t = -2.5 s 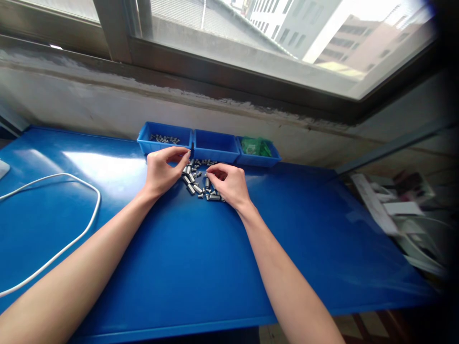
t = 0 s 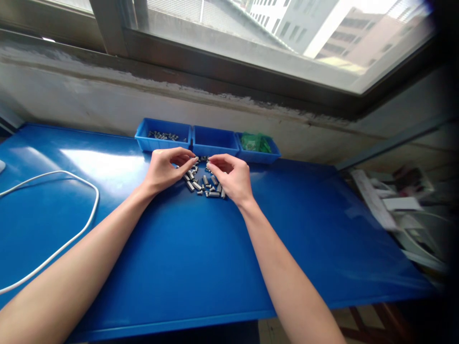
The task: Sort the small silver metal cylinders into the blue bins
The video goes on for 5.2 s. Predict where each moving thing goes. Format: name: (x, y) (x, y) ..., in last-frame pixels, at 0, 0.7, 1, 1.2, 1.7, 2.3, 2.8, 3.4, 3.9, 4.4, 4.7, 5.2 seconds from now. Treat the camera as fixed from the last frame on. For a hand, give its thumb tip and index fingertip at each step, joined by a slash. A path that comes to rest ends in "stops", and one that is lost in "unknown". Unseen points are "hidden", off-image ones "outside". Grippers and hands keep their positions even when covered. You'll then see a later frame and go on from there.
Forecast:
small silver cylinder: (208, 164) (204, 160) (202, 161) (202, 160) (171, 136) hidden hidden hidden hidden hidden hidden hidden
long silver cylinder: hidden hidden hidden hidden hidden hidden hidden (213, 203) (213, 203) (213, 203) (218, 190) hidden
left hand: (199, 161)/(196, 159) (204, 169)/(203, 160) (201, 167)/(202, 163) (200, 165)/(201, 161) (173, 137)/(170, 138) (187, 149)/(188, 145) (199, 175)/(202, 173) (198, 174)/(202, 172) (198, 176)/(203, 171) (197, 174)/(203, 170) (196, 174)/(202, 169) (194, 169)/(200, 167)
right hand: (208, 163)/(208, 162) (203, 158)/(209, 161) (204, 156)/(208, 161) (204, 156)/(209, 160) (207, 193)/(207, 185) (206, 178)/(203, 177) (214, 192)/(211, 187) (220, 178)/(214, 177) (217, 187)/(208, 189) (215, 207)/(214, 202) (216, 193)/(214, 193) (208, 177)/(204, 177)

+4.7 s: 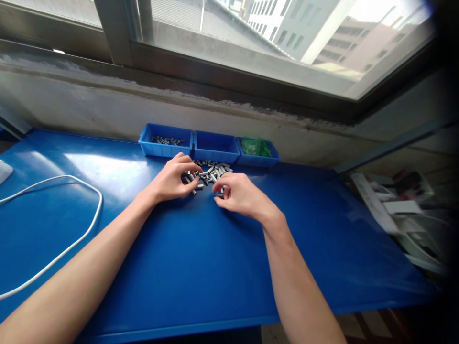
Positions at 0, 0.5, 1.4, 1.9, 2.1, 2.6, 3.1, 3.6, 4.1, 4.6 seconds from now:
small silver cylinder: hidden hidden (208, 163) (202, 165) (202, 165) (173, 141) hidden hidden hidden hidden
small silver cylinder: hidden hidden hidden hidden hidden hidden hidden (210, 165) (199, 167) (173, 138)
left hand: (197, 178)/(203, 174) (195, 174)/(201, 171) (194, 168)/(200, 164) (202, 171)/(201, 169) (203, 173)/(201, 164) (178, 144)/(170, 142) (183, 144)/(180, 145) (200, 168)/(199, 161) (202, 172)/(199, 166) (178, 142)/(173, 135)
right hand: (217, 197)/(215, 197) (209, 181)/(205, 181) (206, 168)/(207, 161) (204, 164)/(207, 164) (203, 164)/(206, 166) (214, 168)/(211, 169) (211, 181)/(204, 178) (211, 167)/(215, 163) (200, 166)/(201, 167) (207, 177)/(197, 172)

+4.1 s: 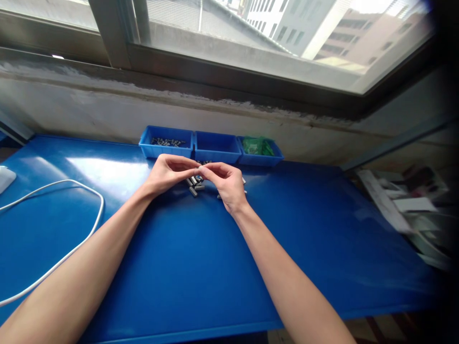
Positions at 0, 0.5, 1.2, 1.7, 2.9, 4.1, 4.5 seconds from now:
small silver cylinder: (200, 168) (173, 139) hidden hidden hidden hidden hidden
long silver cylinder: hidden hidden hidden (210, 164) (223, 140) (211, 144) (211, 144)
left hand: (203, 173)/(200, 167) (178, 144)/(173, 137) (182, 147)/(181, 143) (198, 161)/(195, 158) (198, 171)/(205, 167) (197, 170)/(204, 169) (203, 170)/(201, 161)
right hand: (201, 167)/(202, 168) (208, 178)/(198, 173) (207, 177)/(195, 173) (211, 167)/(212, 158) (223, 145)/(223, 141) (211, 173)/(210, 175) (205, 167)/(204, 163)

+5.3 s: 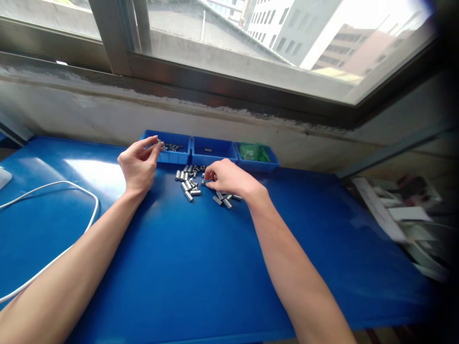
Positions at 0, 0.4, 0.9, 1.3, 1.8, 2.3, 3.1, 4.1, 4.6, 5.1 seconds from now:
long silver cylinder: hidden hidden (204, 176) (207, 174) (218, 148) (218, 153) stops
small silver cylinder: hidden hidden hidden hidden hidden hidden (207, 178) (194, 163) (191, 163) (164, 142)
left hand: (164, 144)/(158, 138) (181, 159)/(184, 155) (192, 174)/(194, 171) (194, 176)/(196, 173) (156, 146)/(165, 142) (178, 160)/(183, 158) (180, 161)/(185, 159) (197, 171)/(193, 166) (197, 171)/(190, 167) (168, 143)/(164, 140)
right hand: (211, 184)/(207, 182) (214, 184)/(204, 182) (207, 181)/(204, 179) (209, 170)/(206, 168) (222, 150)/(222, 146) (214, 183)/(209, 183) (213, 183)/(211, 184) (188, 163)/(198, 164) (188, 164)/(191, 163) (206, 176)/(199, 175)

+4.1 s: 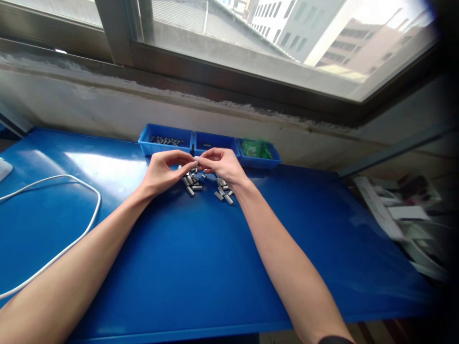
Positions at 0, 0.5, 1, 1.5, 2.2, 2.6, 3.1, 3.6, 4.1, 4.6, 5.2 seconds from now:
small silver cylinder: (196, 159) (194, 158) (166, 137) hidden hidden hidden hidden hidden hidden hidden hidden
small silver cylinder: hidden hidden hidden hidden hidden hidden (203, 176) (197, 166) (194, 161) (170, 140) hidden
left hand: (199, 166)/(195, 162) (200, 167)/(193, 162) (171, 137)/(167, 135) (176, 142)/(176, 139) (189, 155)/(189, 153) (191, 159)/(191, 157) (192, 162)/(193, 158) (197, 168)/(198, 157) (199, 168)/(195, 161) (173, 140)/(168, 137) (182, 145)/(180, 148)
right hand: (191, 158)/(200, 160) (191, 159)/(194, 158) (208, 172)/(201, 171) (208, 171)/(200, 171) (210, 193)/(204, 188) (210, 179)/(211, 177) (208, 178)/(205, 178) (200, 170)/(200, 166) (193, 163)/(205, 157) (200, 178)/(195, 175) (201, 177)/(196, 179)

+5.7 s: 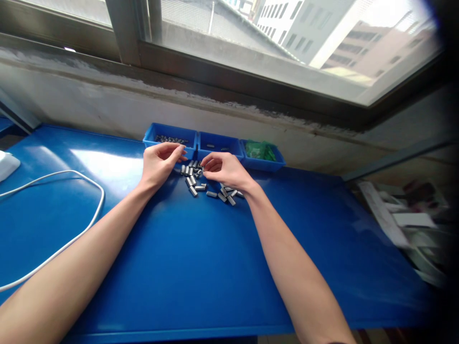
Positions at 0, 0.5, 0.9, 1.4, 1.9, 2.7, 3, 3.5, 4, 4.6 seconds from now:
small silver cylinder: (203, 170) (203, 164) (196, 158) (172, 141) hidden hidden hidden hidden hidden hidden
small silver cylinder: hidden hidden hidden hidden hidden (204, 171) (205, 154) (199, 161) (186, 147) hidden
left hand: (188, 146)/(186, 150) (199, 161)/(196, 156) (201, 167)/(198, 158) (176, 141)/(173, 140) (188, 151)/(190, 146) (192, 155)/(193, 151) (197, 161)/(198, 155) (200, 165)/(199, 161) (190, 150)/(186, 149) (187, 148)/(185, 148)
right hand: (205, 176)/(201, 169) (206, 161)/(209, 157) (193, 157)/(200, 157) (212, 174)/(206, 172) (209, 184)/(204, 180) (205, 175)/(205, 171) (205, 155)/(206, 153) (196, 161)/(204, 162) (201, 168)/(201, 167) (210, 181)/(204, 182)

